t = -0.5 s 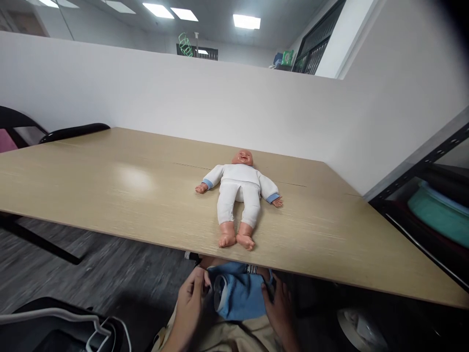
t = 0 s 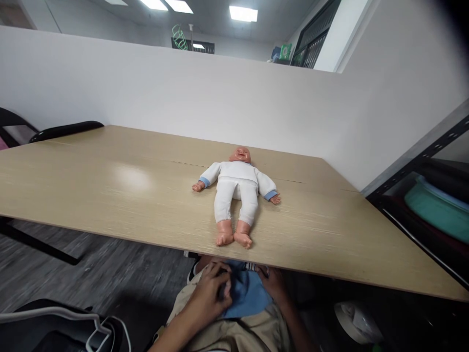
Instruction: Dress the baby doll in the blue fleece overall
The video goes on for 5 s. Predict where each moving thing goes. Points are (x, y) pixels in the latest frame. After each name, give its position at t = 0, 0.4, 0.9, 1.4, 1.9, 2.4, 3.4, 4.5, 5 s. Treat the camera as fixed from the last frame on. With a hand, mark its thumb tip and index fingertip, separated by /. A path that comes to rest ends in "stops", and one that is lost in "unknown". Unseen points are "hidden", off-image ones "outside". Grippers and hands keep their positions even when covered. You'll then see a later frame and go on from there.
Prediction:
blue fleece overall: (244, 293) (236, 295) hidden (242, 246) (252, 207) (238, 177) (242, 155) (233, 179) (233, 151)
left hand: (225, 298)/(229, 296) outside (263, 343)/(280, 268) (262, 222)/(262, 220) (244, 191)/(247, 177) (235, 177)/(239, 176) (224, 199)/(225, 203) (227, 204)/(229, 201) (226, 201)/(225, 194)
right hand: (259, 268)/(260, 269) (255, 275)/(254, 275) outside/(284, 331) (274, 290)/(253, 245) (264, 212)/(251, 189) (250, 201)/(238, 195) (254, 196)/(237, 191) (240, 208)/(239, 198) (238, 203)/(239, 201)

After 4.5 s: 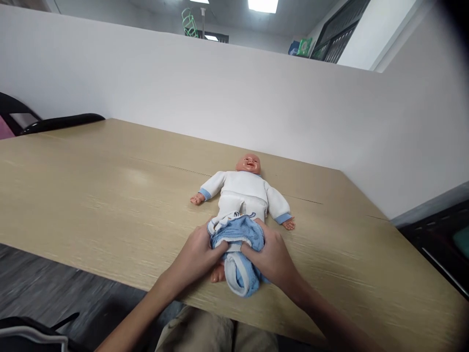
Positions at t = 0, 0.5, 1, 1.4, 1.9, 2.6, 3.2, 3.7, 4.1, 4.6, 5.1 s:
blue fleece overall: (239, 246) (241, 246) (234, 266) (235, 264) (238, 237) (253, 245) (253, 243) (257, 248) (260, 249) (260, 240) (259, 235)
left hand: (227, 239)/(230, 233) (227, 240)/(226, 225) (228, 261)/(219, 253) (217, 250)/(220, 232) (224, 229)/(226, 221) (246, 200)/(244, 198) (269, 213)/(267, 211) (264, 239)/(269, 241) (260, 245)/(267, 245) (266, 228)/(265, 233) (256, 238)/(262, 240)
right hand: (244, 243)/(243, 228) (242, 245)/(245, 242) (236, 257)/(239, 249) (240, 262)/(235, 244) (242, 247)/(238, 218) (269, 232)/(258, 220) (269, 243)/(259, 234) (275, 254)/(269, 256) (274, 247)/(262, 248) (277, 226)/(263, 226) (285, 250)/(263, 250)

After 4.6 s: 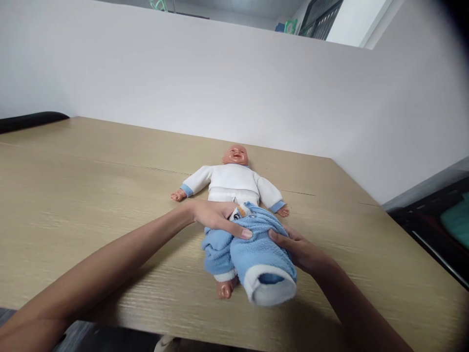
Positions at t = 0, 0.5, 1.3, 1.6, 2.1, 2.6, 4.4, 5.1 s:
baby doll in white clothes: (234, 193) (234, 193) (234, 193) (234, 193) (234, 193) (234, 195) (233, 196) (235, 202)
blue fleece overall: (249, 250) (247, 246) (245, 249) (247, 266) (247, 273) (246, 264) (234, 234) (232, 222)
left hand: (253, 239)/(255, 241) (241, 254)/(250, 251) (251, 260)/(259, 250) (244, 264)/(257, 240) (237, 275)/(252, 239) (243, 264)/(254, 233) (212, 210)/(219, 210) (224, 180)/(221, 183)
right hand: (267, 231)/(253, 230) (277, 265)/(253, 261) (260, 246)/(257, 232) (250, 286)/(256, 261) (265, 290)/(266, 274) (264, 269)/(262, 254) unknown

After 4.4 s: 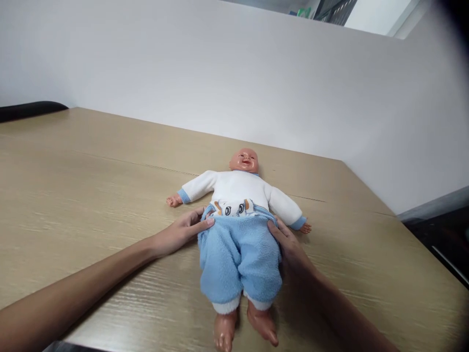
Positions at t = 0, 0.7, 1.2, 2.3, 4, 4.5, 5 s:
baby doll in white clothes: (240, 202) (241, 208) (240, 209) (243, 209) (242, 216) (239, 217) (237, 217)
blue fleece overall: (240, 248) (238, 233) (238, 238) (240, 236) (240, 241) (235, 240) (234, 241)
left hand: (218, 220)/(224, 218) (231, 186)/(227, 188) (219, 199)/(218, 201) (212, 210)/(212, 209) (211, 201)/(222, 192) (215, 193)/(218, 191) (216, 191)/(216, 195)

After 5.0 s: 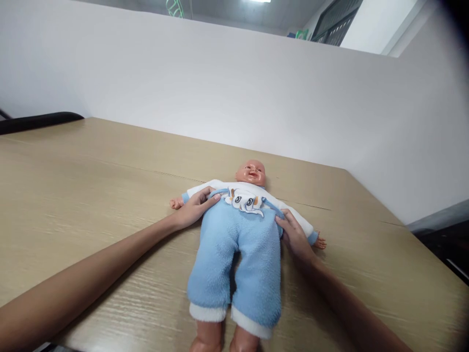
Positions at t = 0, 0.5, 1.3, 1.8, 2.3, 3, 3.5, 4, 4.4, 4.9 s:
left hand: (222, 196)/(221, 201) (216, 190)/(216, 195) (213, 190)/(213, 192) (205, 199)/(209, 194) (203, 183)/(204, 190) (216, 178)/(216, 186) unknown
right hand: (275, 216)/(276, 217) (280, 212)/(280, 219) (207, 194)/(202, 194) (224, 184)/(213, 177) (218, 183)/(217, 179) (230, 181)/(235, 187) (234, 182)/(236, 186) (236, 179)/(238, 182) (237, 178)/(240, 182) (273, 205)/(275, 209)

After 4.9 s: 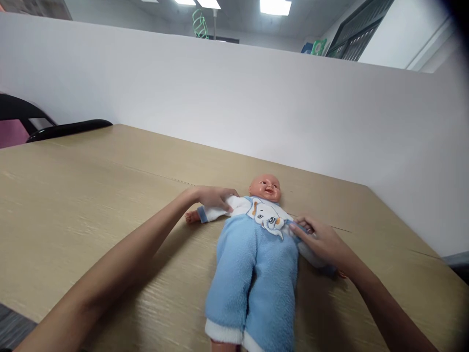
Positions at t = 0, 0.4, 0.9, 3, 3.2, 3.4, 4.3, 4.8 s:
left hand: (231, 210)/(239, 200) (293, 227)/(292, 216) (308, 232)/(307, 226) (279, 209)/(283, 205) (281, 209)/(283, 206) (282, 210)/(283, 207) (230, 222)/(227, 224) (234, 211)/(231, 214)
right hand: (291, 224)/(292, 228) (321, 267)/(325, 249) (308, 224)/(313, 208) (298, 239)/(298, 226) (310, 250)/(309, 233) (326, 250)/(325, 240) (286, 235)/(289, 244) (296, 233)/(297, 235)

